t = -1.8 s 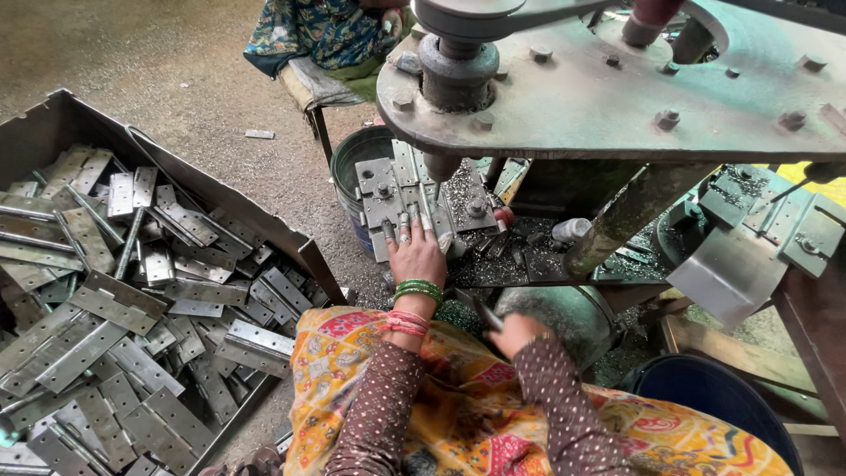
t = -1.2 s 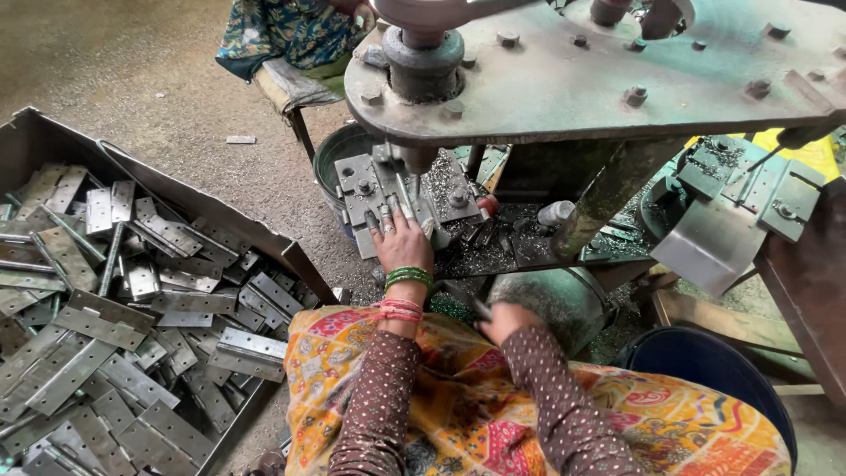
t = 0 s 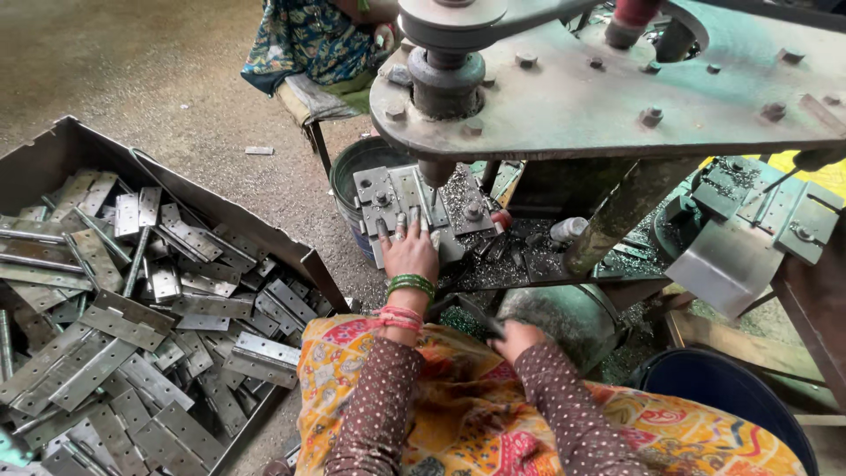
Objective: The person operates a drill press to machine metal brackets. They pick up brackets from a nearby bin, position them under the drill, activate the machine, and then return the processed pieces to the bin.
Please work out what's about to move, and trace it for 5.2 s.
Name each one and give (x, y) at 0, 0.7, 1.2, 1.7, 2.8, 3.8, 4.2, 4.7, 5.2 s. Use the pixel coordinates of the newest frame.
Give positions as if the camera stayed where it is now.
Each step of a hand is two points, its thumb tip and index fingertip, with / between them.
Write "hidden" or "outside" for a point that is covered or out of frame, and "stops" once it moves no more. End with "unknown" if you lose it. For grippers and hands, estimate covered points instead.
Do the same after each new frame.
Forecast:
steel hinge: (411, 192) (410, 188) (412, 182) (418, 209) (405, 235) (422, 224) (421, 221) (417, 212) (415, 203)
left hand: (423, 236)/(422, 225) (413, 221)/(411, 216) (412, 218)/(410, 209) (438, 252)/(423, 257) (418, 262)/(396, 249) (435, 260)/(421, 239) (428, 258)/(421, 244) (422, 257)/(418, 241) (420, 239)/(419, 229)
right hand: (489, 340)/(505, 335) (485, 336)/(501, 330) (487, 349)/(498, 343) (501, 306)/(506, 293) (502, 309)/(504, 301) (481, 343)/(495, 338) (486, 335)/(502, 333) (486, 345)/(499, 339) (483, 338)/(495, 332)

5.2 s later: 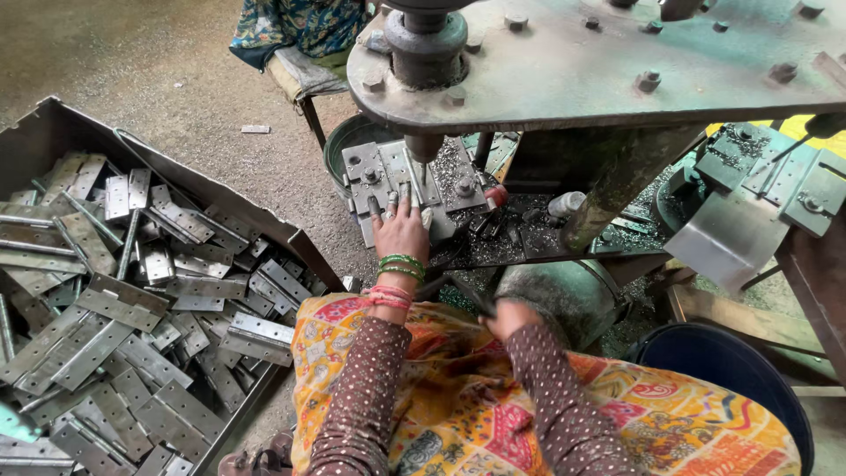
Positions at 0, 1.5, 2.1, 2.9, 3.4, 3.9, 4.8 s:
drill press feed lever: (477, 299) (471, 299) (478, 305) (482, 267) (484, 277) (490, 274) (487, 286)
steel hinge: (408, 184) (398, 166) (397, 160) hidden hidden hidden (409, 162)
steel hinge: (258, 338) (258, 338) (258, 338) (258, 338) (258, 338) (258, 338) (278, 332)
left hand: (414, 220)/(414, 210) (408, 202)/(400, 196) (407, 202)/(402, 193) (481, 298)/(478, 310) (478, 314)/(478, 317) (485, 320)/(484, 318) (266, 329)/(278, 305)
right hand: (480, 319)/(492, 313) (486, 319)/(495, 312) (480, 320)/(497, 320) (486, 282)/(499, 271) (497, 292)/(499, 278) (509, 293)/(510, 278) (489, 296)/(503, 291)

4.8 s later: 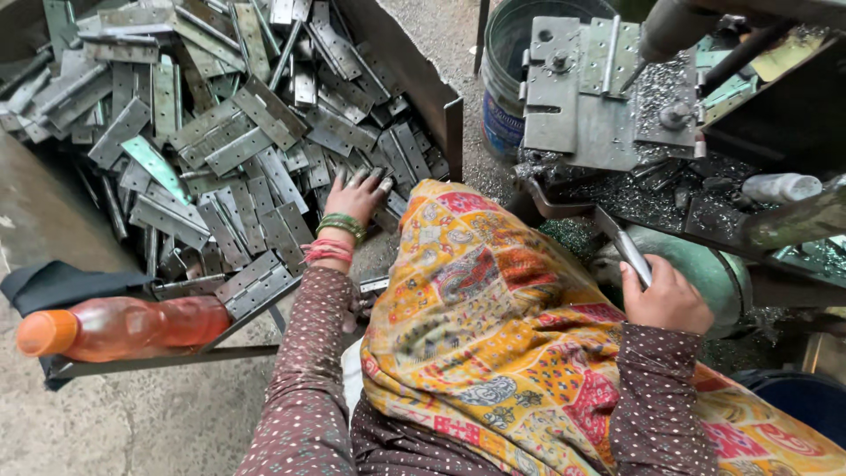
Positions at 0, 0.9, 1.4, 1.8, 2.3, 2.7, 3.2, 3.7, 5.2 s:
drill press feed lever: (629, 251) (630, 256) (624, 260) (623, 258) (619, 256) (621, 256) (615, 256) (591, 267) (587, 265)
steel hinge: (383, 205) (483, 94) (575, 139) (597, 161) (604, 145) (599, 115) (601, 133) (600, 128) (604, 92)
left hand: (372, 197)/(390, 179) (463, 125)/(458, 102) (535, 175)/(561, 150) (571, 196)/(588, 171) (589, 191)/(605, 150) (583, 158)/(585, 135) (584, 176)/(584, 153) (579, 170)/(581, 147) (586, 145)/(583, 131)
right hand: (627, 263)/(646, 265) (628, 270)/(650, 264) (623, 272)/(642, 268) (620, 272)/(640, 268) (619, 272)/(640, 268) (620, 270)/(638, 266) (608, 280)/(629, 289) (586, 287)/(600, 292) (586, 290)/(600, 287)

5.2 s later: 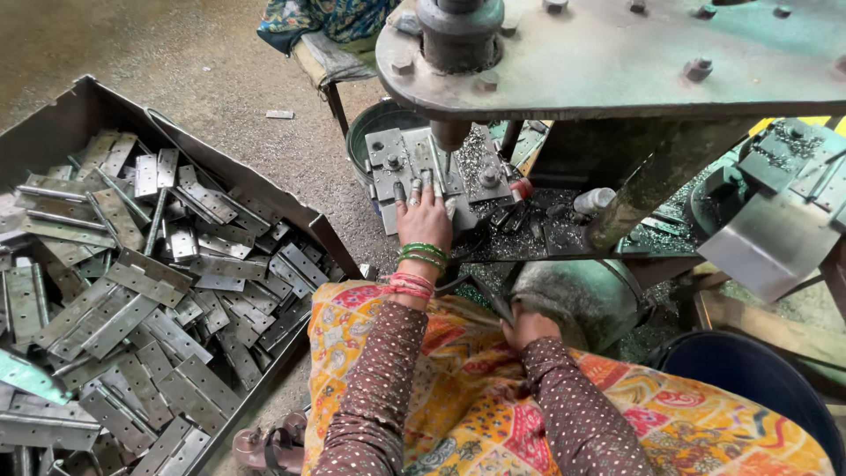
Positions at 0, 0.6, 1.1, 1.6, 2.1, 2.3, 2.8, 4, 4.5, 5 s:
steel hinge: (434, 168) (428, 158) (436, 178) (460, 214) (420, 205) (419, 217) (441, 201) (432, 183) (432, 175) (431, 168)
left hand: (441, 209)/(436, 199) (430, 187)/(428, 182) (451, 214)/(438, 209) (478, 253)/(457, 241) (428, 220)/(404, 198) (431, 244)/(412, 218) (455, 237)/(435, 208) (442, 216)/(431, 210) (433, 210)/(431, 198) (435, 200)/(431, 196)
right hand: (504, 324)/(516, 316) (504, 322)/(516, 316) (512, 281)/(529, 271) (515, 281)/(534, 269) (515, 283)/(529, 273) (513, 284)/(526, 274) (496, 310)/(516, 302) (495, 319)/(512, 315) stops

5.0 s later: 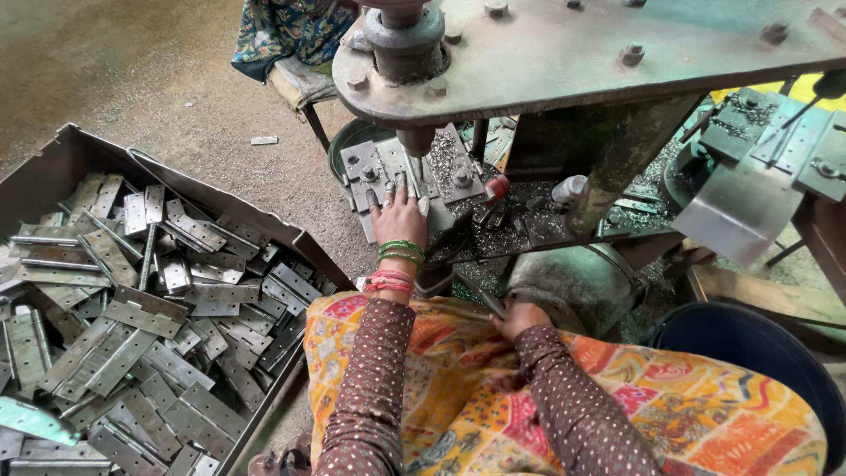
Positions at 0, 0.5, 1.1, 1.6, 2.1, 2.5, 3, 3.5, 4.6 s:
steel hinge: (290, 288) (290, 288) hidden hidden (293, 277) (273, 289) (250, 252) (354, 208) (414, 202)
left hand: (416, 205)/(412, 202) (409, 212)/(410, 206) (406, 217)/(411, 193) (300, 290)/(293, 262) (293, 271)/(296, 271) (247, 289)/(244, 281) (229, 246)/(228, 238) (332, 213)/(330, 188) (437, 238)/(418, 219)
right hand: (491, 318)/(506, 311) (492, 304)/(506, 299) (492, 308)/(514, 304) (514, 269)/(509, 272) (508, 274)/(504, 275) (505, 275)/(506, 276) (502, 280)/(506, 278) (503, 281)/(507, 279) (494, 311)/(513, 305)

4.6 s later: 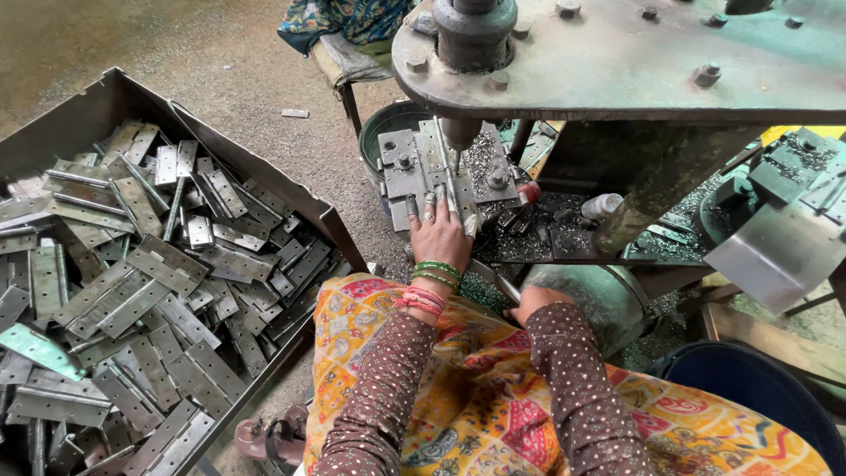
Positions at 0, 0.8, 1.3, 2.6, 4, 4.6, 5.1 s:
drill press feed lever: (505, 286) (499, 288) (500, 293) (497, 302) (501, 288) stops
steel hinge: (447, 190) (444, 194) (445, 194) (440, 164) (470, 234) (432, 202) (443, 197)
left hand: (464, 230)/(447, 208) (449, 222)/(444, 202) (446, 225)/(443, 211) (446, 208)/(441, 204) (460, 248)/(459, 242) (411, 233)/(406, 227) (447, 225)/(439, 201)
right hand: (509, 313)/(528, 310) (505, 315)/(520, 311) (503, 314)/(520, 309) (501, 325)/(514, 317) (519, 279)/(528, 272) (520, 282)/(528, 279) (504, 308)/(517, 302)

